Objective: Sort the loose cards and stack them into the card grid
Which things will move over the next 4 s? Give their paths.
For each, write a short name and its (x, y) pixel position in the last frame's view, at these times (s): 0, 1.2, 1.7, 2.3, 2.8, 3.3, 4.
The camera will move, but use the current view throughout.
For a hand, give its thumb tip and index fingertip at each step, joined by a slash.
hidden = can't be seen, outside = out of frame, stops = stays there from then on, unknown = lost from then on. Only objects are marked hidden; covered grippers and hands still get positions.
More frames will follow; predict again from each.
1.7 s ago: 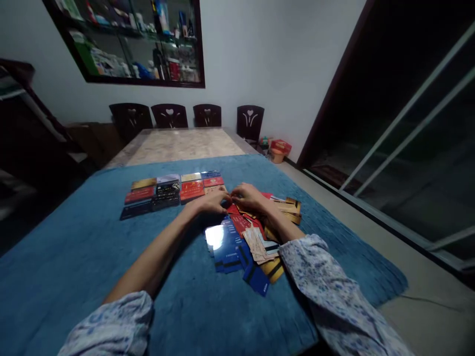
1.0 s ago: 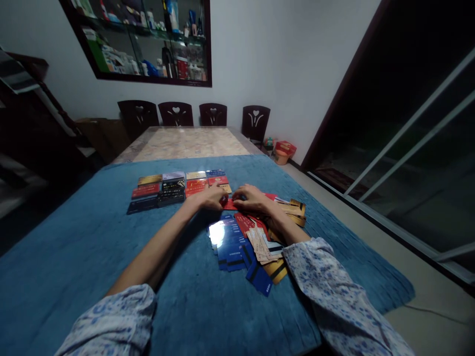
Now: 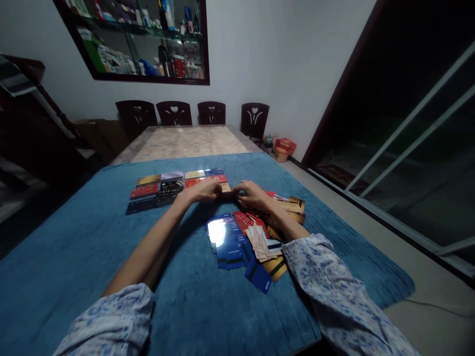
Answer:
stack of red cards: (227, 195) (234, 187) (233, 188) (233, 190) (228, 195) stops
left hand: (213, 196)/(218, 201) (231, 189)/(230, 194) (228, 189)/(229, 191) (223, 187)/(228, 185) (217, 196)/(224, 192) (215, 201)/(224, 190) (217, 203)/(223, 189)
right hand: (238, 196)/(231, 197) (237, 191)/(234, 190) (239, 190)/(235, 190) (236, 188)/(230, 187) (232, 192)/(225, 190) (232, 200)/(225, 189) (231, 201)/(225, 185)

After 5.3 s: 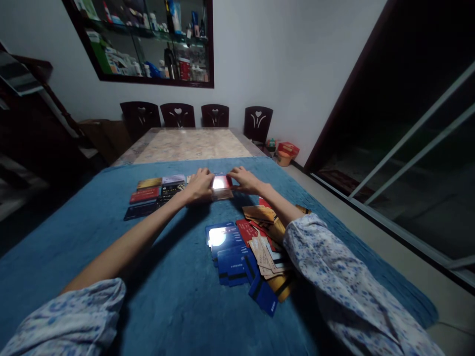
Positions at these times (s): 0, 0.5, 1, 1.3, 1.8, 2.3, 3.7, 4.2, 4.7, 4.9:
left hand: (211, 189)/(214, 184) (214, 188)/(215, 184) (212, 189)/(213, 187) (210, 191)/(213, 190) (209, 189)/(212, 190) (210, 186)/(214, 185) (248, 218)/(253, 211) (249, 221)/(252, 217) (248, 216)/(253, 217) (245, 211)/(250, 212)
right hand: (231, 188)/(227, 182) (230, 186)/(224, 179) (229, 186)/(225, 183) (230, 186)/(225, 184) (229, 185)/(223, 184) (235, 184)/(225, 181) (260, 214)/(258, 210) (260, 222)/(259, 218) (261, 219)/(258, 216) (265, 214)/(257, 213)

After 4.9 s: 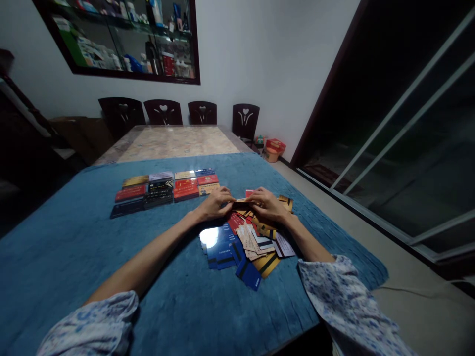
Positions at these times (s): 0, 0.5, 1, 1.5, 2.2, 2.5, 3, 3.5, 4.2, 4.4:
stack of gold cards: (241, 204) (237, 200) (236, 198) (235, 197) (235, 196) (234, 195) (230, 192) (218, 185) (210, 187) (211, 188)
left hand: (232, 203)/(237, 205) (225, 200)/(233, 198) (222, 200)/(231, 195) (220, 200)/(231, 193) (222, 199)/(229, 192) (221, 199)/(230, 191) (219, 199)/(226, 188) (208, 193)/(214, 181) (202, 195)/(205, 190) (202, 195)/(205, 190)
right hand: (251, 205)/(244, 205) (249, 199)/(243, 193) (248, 198)/(241, 193) (247, 198)/(239, 192) (244, 201)/(236, 190) (243, 201)/(237, 188) (238, 197)/(233, 185) (225, 191)/(221, 178) (218, 193)/(215, 184) (218, 194)/(215, 185)

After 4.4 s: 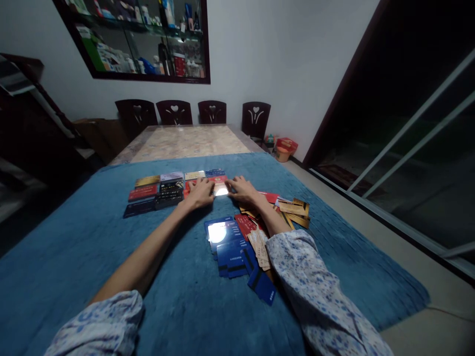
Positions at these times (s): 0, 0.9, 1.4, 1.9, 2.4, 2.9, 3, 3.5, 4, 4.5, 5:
left hand: (212, 196)/(214, 191) (212, 196)/(215, 191) (213, 194)/(217, 193) (217, 193)/(219, 192) (227, 193)/(230, 193) (238, 194)/(244, 195) (241, 194)/(247, 196) (263, 201)/(262, 204) (255, 199)/(258, 204) (253, 197)/(256, 202) (253, 195)/(258, 196)
right hand: (228, 195)/(225, 185) (227, 194)/(226, 191) (227, 194)/(225, 189) (228, 185)/(225, 179) (254, 185)/(249, 184) (275, 193)/(270, 195) (277, 194)/(272, 197) (277, 197)/(273, 201) (269, 201)/(267, 198) (269, 200)/(267, 196) (265, 195)/(262, 193)

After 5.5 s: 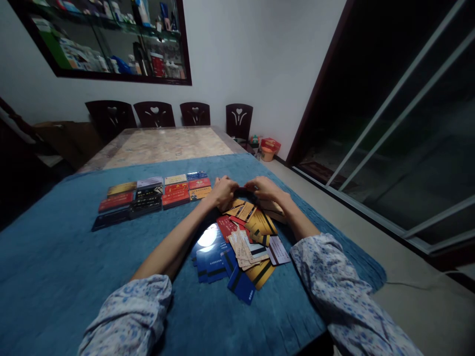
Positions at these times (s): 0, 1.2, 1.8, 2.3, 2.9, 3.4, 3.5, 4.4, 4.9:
left hand: (231, 191)/(237, 194) (229, 190)/(235, 190) (232, 188)/(237, 186) (233, 184)/(238, 182) (229, 187)/(233, 187) (226, 189)/(230, 188) (226, 189)/(231, 187) stops
right hand: (252, 191)/(244, 191) (252, 187)/(247, 186) (249, 179)/(244, 175) (244, 179)/(241, 178) (247, 185)/(241, 183) (247, 187)/(242, 185) (247, 187)/(242, 185) (246, 191)/(241, 182) (246, 192)/(242, 180)

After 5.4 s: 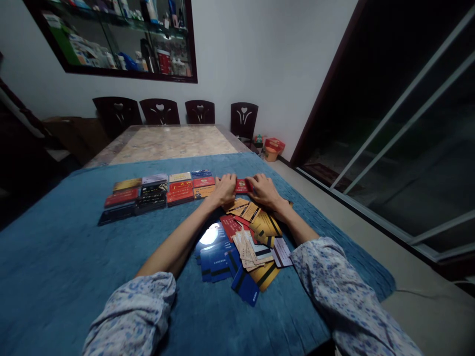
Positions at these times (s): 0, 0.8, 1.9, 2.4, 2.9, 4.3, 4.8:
stack of red cards: (243, 186) (242, 187) (216, 177) (206, 176) (204, 178) (205, 183) (205, 183)
left hand: (233, 192)/(236, 184) (232, 190)/(234, 185) (207, 185)/(207, 181) (198, 183)/(199, 179) (195, 184)/(198, 180) (194, 187)/(200, 188) (194, 188)/(200, 187)
right hand: (249, 191)/(246, 179) (248, 192)/(245, 181) (224, 183)/(221, 176) (215, 180)/(211, 175) (212, 182)/(208, 176) (217, 184)/(210, 182) (217, 184)/(209, 182)

